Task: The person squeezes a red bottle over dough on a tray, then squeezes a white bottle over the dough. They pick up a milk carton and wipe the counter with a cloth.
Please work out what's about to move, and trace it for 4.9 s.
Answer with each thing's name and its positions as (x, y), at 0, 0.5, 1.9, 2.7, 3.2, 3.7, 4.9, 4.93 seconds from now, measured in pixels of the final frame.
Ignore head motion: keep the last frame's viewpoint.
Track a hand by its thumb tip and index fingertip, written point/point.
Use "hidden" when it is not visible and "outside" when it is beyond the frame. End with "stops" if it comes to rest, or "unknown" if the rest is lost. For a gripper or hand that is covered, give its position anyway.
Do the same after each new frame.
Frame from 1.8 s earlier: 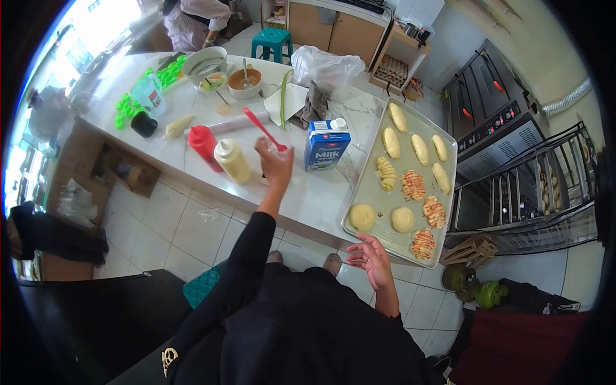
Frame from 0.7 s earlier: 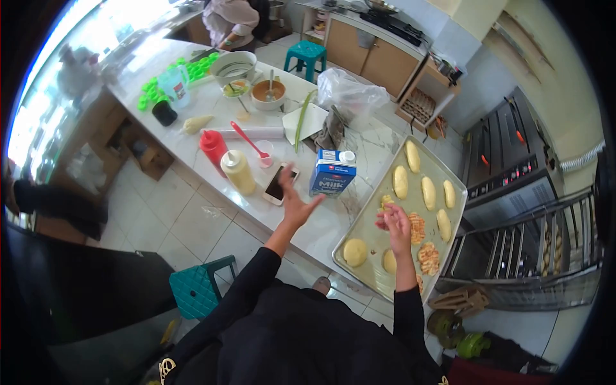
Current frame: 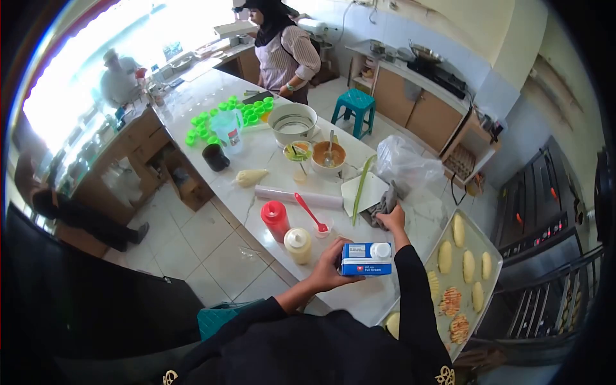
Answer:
blue milk carton: (366, 259) (359, 268) (299, 352) (266, 381) (250, 380) (242, 375) (235, 379) (236, 380)
grey cloth: (381, 207) (396, 195) (400, 234) (368, 279) (350, 308) (339, 339) (367, 273) (366, 274)
left hand: (362, 276)/(356, 248) (350, 282)/(352, 253) (312, 363)/(290, 340) outside/(258, 370) outside/(238, 365) outside/(234, 363) outside/(226, 366) outside/(227, 366)
right hand: (375, 211)/(392, 199) (412, 192)/(413, 188) (394, 240)/(397, 225) (368, 286)/(355, 274) (354, 314)/(339, 301) (345, 337)/(344, 325) (363, 275)/(353, 261) (362, 277)/(352, 263)

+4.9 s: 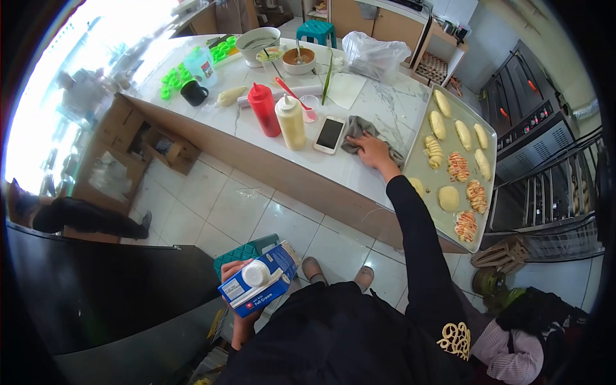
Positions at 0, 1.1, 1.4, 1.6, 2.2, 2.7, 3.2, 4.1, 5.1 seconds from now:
blue milk carton: (259, 280) (277, 270) (274, 268) (273, 268) (277, 271) (267, 283) (256, 288) (239, 294) (251, 294)
grey cloth: (364, 136) (370, 182) (371, 194) (378, 212) (406, 231) (340, 203) (382, 236) (294, 188) (334, 202)
left hand: (276, 287)/(244, 262) (289, 280)/(263, 252) (285, 279)/(260, 250) (283, 279)/(258, 250) (291, 285)/(261, 248) (284, 295)/(251, 263) (274, 301)/(241, 271) (255, 300)/(224, 278) (265, 297)/(235, 283)
right hand: (361, 147)/(347, 136) (361, 172)/(388, 160) (366, 198)/(384, 182) (377, 219)/(389, 199) (398, 237)/(409, 228) (344, 213)/(344, 202) (383, 232)/(396, 224) (292, 191)/(289, 177) (349, 210)/(350, 205)

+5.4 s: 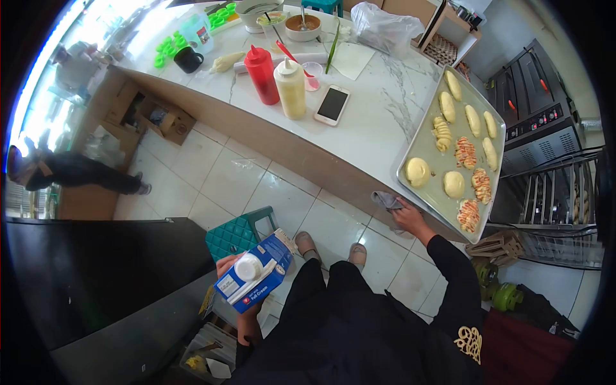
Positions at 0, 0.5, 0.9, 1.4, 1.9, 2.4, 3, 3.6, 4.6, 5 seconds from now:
blue milk carton: (255, 271) (250, 275) (224, 270) (268, 261) (295, 228) (296, 227) (301, 217) (297, 227) (305, 237) (306, 245)
grey cloth: (388, 204) (302, 151) (268, 137) (369, 204) (303, 163) (355, 205) (365, 207) (305, 177) (375, 197) (318, 161)
left hand: (272, 277)/(236, 257) (260, 277)/(231, 261) (230, 279)/(209, 263) (274, 264)/(253, 256) (302, 227)/(288, 223) (304, 229)/(291, 224) (309, 221)/(297, 215) (305, 230)/(293, 227) (312, 241)/(299, 234) (313, 248)/(299, 240)
right hand: (394, 212)/(387, 204) (306, 160)/(297, 149) (275, 145)/(268, 137) (372, 208)/(370, 206) (306, 170)/(302, 164) (358, 208)/(357, 206) (366, 206)/(366, 202) (306, 181)/(305, 177) (391, 191)/(403, 193) (309, 147)/(310, 141)

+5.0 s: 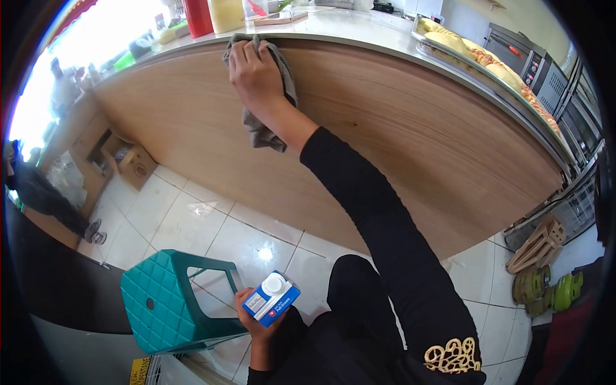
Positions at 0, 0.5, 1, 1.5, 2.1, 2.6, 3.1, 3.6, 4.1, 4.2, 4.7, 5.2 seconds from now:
blue milk carton: (270, 298) (284, 301) (270, 304) (261, 325) (256, 313) (255, 315) (181, 272) hidden outside outside outside outside
grey cloth: (268, 96) (438, 161) (277, 91) (192, 137) (343, 120) (313, 68) (354, 86) (363, 59) (353, 65) (357, 63) (389, 6) (389, 6)
left hand: (287, 305)/(256, 290) (299, 312)/(268, 296) (283, 311)/(252, 297) (275, 331)/(246, 325) (271, 319)/(239, 305) (275, 319)/(235, 296) unknown
right hand: (247, 60)/(247, 45) (465, 120)/(484, 97) (228, 60)/(231, 49) (219, 110)/(207, 94) (285, 52)/(290, 52) (331, 41)/(320, 8) (335, 38)/(344, 20) (335, 22)/(360, 14) (358, 25)/(378, 21) (364, 24)/(385, 20) outside (441, 348)/(406, 349)

